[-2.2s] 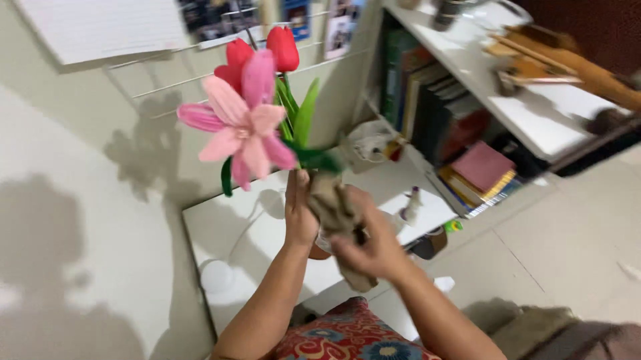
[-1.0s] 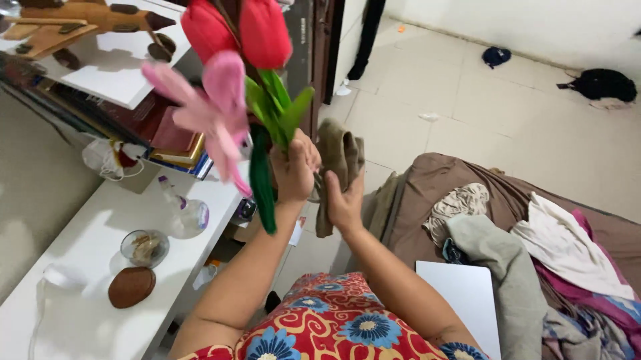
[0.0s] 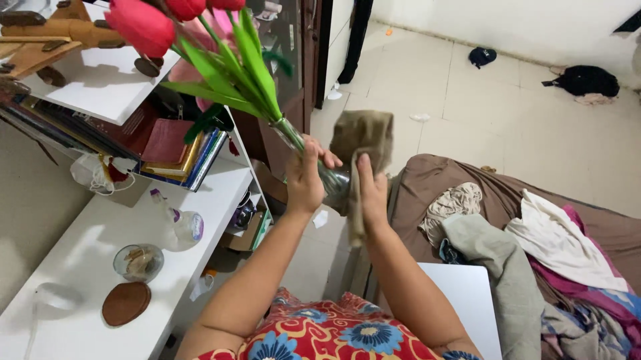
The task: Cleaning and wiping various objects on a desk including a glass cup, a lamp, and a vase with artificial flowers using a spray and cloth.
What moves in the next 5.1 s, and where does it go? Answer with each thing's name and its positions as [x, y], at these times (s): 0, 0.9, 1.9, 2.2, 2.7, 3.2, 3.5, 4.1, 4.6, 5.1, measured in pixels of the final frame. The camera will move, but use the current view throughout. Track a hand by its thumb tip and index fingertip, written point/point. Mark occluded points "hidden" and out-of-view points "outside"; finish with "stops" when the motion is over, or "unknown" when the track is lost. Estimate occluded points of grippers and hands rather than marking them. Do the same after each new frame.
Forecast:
glass vase with artificial flowers: [272, 115] [334, 98] [345, 89] [337, 88] [348, 99] [354, 105] [344, 105] [341, 101] [329, 88] [345, 99]
olive-brown cloth: [361, 155] [362, 146] [318, 169] [315, 182] [285, 175] [306, 148] [288, 179] [309, 158] [285, 176] [314, 133]
left hand: [307, 141]/[317, 150] [348, 177]/[329, 153] [303, 173]/[307, 152] [310, 174]/[315, 158] [296, 175]/[303, 159] [300, 181]/[309, 175] [308, 189]/[304, 167] [299, 182]/[326, 187] [293, 173]/[304, 170] [294, 172]/[312, 180]
right hand: [365, 156]/[356, 152] [367, 151]/[347, 149] [325, 185]/[325, 150] [329, 184]/[323, 147] [315, 188]/[308, 166] [325, 161]/[324, 133] [323, 187]/[308, 166] [317, 186]/[318, 145] [316, 185]/[302, 161] [333, 155]/[323, 134]

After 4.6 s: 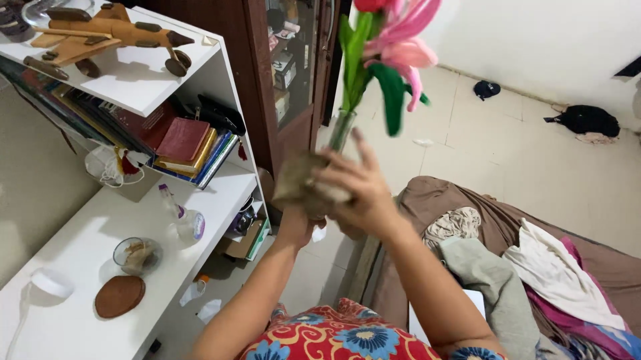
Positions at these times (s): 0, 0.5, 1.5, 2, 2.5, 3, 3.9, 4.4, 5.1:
glass vase with artificial flowers: [349, 108] [363, 119] [364, 123] [377, 149] [354, 124] [362, 136] [318, 140] [271, 135] [296, 146]
olive-brown cloth: [303, 183] [334, 147] [344, 155] [375, 183] [329, 207] [343, 164] [337, 186] [333, 205] [364, 196]
left hand: [308, 184]/[317, 182] [309, 182]/[325, 192] [309, 184]/[340, 194] [314, 195]/[340, 211] [343, 209]/[337, 203] [317, 195]/[331, 205] [324, 197]/[324, 188] [313, 156]/[317, 163] [300, 165]/[306, 168]
right hand: [331, 195]/[322, 169] [349, 168]/[342, 148] [344, 175]/[353, 153] [369, 197]/[376, 160] [348, 219]/[330, 196] [352, 170]/[357, 152] [340, 196]/[333, 164] [339, 185]/[352, 157] [365, 186]/[366, 165]

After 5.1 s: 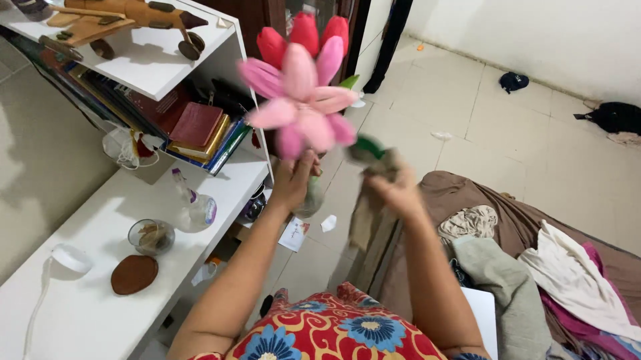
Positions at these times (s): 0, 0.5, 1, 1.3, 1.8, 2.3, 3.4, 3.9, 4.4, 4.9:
glass vase with artificial flowers: [302, 135] [299, 130] [303, 143] [303, 142] [288, 154] [280, 161] [279, 161] [284, 169] [265, 179] [274, 176]
olive-brown cloth: [371, 190] [356, 201] [357, 185] [342, 204] [332, 190] [319, 193] [324, 137] [317, 163] [312, 200] [360, 159]
left hand: [306, 154]/[312, 158] [301, 147]/[296, 131] [304, 160]/[291, 139] [305, 157]/[310, 165] [296, 173]/[297, 169] [293, 177]/[291, 180] [275, 168]/[279, 184] [278, 172]/[286, 180] [259, 178]/[262, 198] [267, 182]/[271, 199]
right hand: [372, 180]/[375, 158] [367, 215]/[345, 178] [374, 199]/[359, 178] [353, 210]/[332, 192] [347, 208]/[334, 190] [332, 199]/[319, 179] [332, 168]/[324, 138] [344, 182]/[325, 153] [333, 217]/[308, 195] [363, 191]/[355, 162]

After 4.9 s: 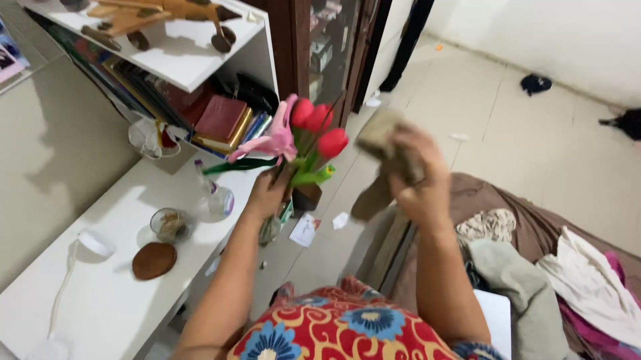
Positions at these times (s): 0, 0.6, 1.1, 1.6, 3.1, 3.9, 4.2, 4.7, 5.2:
glass vase with artificial flowers: [295, 168] [297, 177] [297, 170] [277, 174] [125, 230] outside outside outside outside
olive-brown cloth: [386, 150] [342, 138] [335, 153] [343, 161] [189, 272] outside outside outside [17, 292]
left hand: [288, 174]/[291, 190] [303, 178]/[299, 170] [293, 175]/[288, 169] [283, 179]/[278, 167] [157, 233]/[167, 233] outside outside outside outside
right hand: [387, 182]/[381, 154] [370, 153]/[379, 128] [346, 176]/[339, 144] [342, 176]/[343, 161] [157, 264]/[148, 226] [7, 315]/outside [17, 323]/outside [29, 303]/[6, 295] [13, 296]/outside

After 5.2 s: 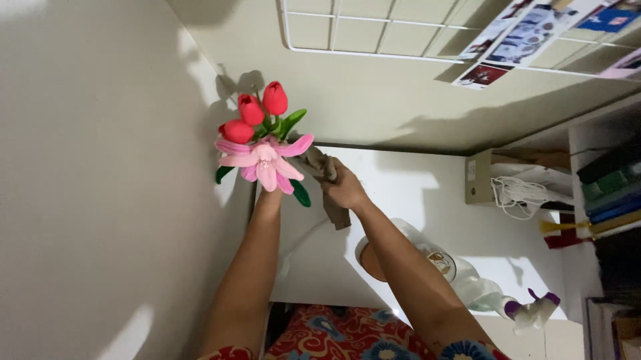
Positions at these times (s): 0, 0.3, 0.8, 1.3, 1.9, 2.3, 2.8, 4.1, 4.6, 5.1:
glass vase with artificial flowers: [264, 148] [239, 135] [252, 154] outside stops
olive-brown cloth: [325, 180] [309, 188] [329, 177] [424, 212] [488, 252] [603, 312] [479, 348] outside outside outside
white gooseneck desk lamp: [306, 236] [306, 236] [306, 236] [362, 240] outside hidden hidden outside outside outside
left hand: [259, 175]/[244, 163] [278, 123]/[261, 113] [292, 182]/[271, 166] [340, 221]/[338, 218] [465, 254]/[454, 249] outside [557, 323]/[587, 286] outside outside outside
right hand: [324, 183]/[321, 159] [296, 178]/[302, 155] [329, 183]/[332, 156] [420, 220]/[429, 193] [467, 284]/[500, 232] [563, 322]/[613, 296] [497, 354]/[536, 359] outside outside outside

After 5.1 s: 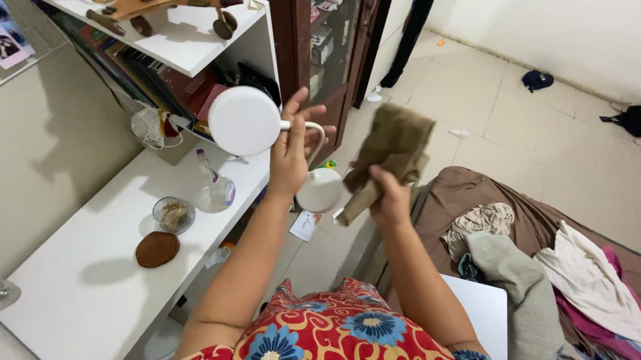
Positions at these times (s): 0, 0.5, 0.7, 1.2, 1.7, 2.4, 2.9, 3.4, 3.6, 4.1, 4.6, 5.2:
olive-brown cloth: [391, 150] [351, 174] [339, 190] [345, 172] [330, 180] [336, 182] [325, 157] [336, 176] [343, 172] [327, 178] [284, 200] [284, 188]
white gooseneck desk lamp: [312, 128] [330, 130] [341, 134] [342, 143] [315, 155] [323, 131] [292, 124] [296, 114] [302, 114] [321, 99] [329, 96] [296, 106]
left hand: [295, 116]/[306, 95] [314, 102]/[320, 74] [338, 108]/[354, 84] [311, 127]/[307, 89] [286, 132]/[306, 105] [303, 151]/[315, 155] [291, 143]/[305, 138] [296, 134]/[309, 127] [305, 135]/[316, 124] [265, 162]/[300, 149] [270, 163]/[296, 147] [221, 175]/[262, 152]
right hand: [372, 170]/[373, 151] [366, 186]/[330, 182] [328, 202]/[319, 200] [329, 187]/[328, 179] [319, 199]/[321, 186] [325, 188]/[327, 178] [340, 196]/[334, 148] [325, 199]/[336, 148] [332, 188]/[342, 150] [321, 193]/[327, 168] [316, 229]/[292, 193] [318, 214]/[287, 180]

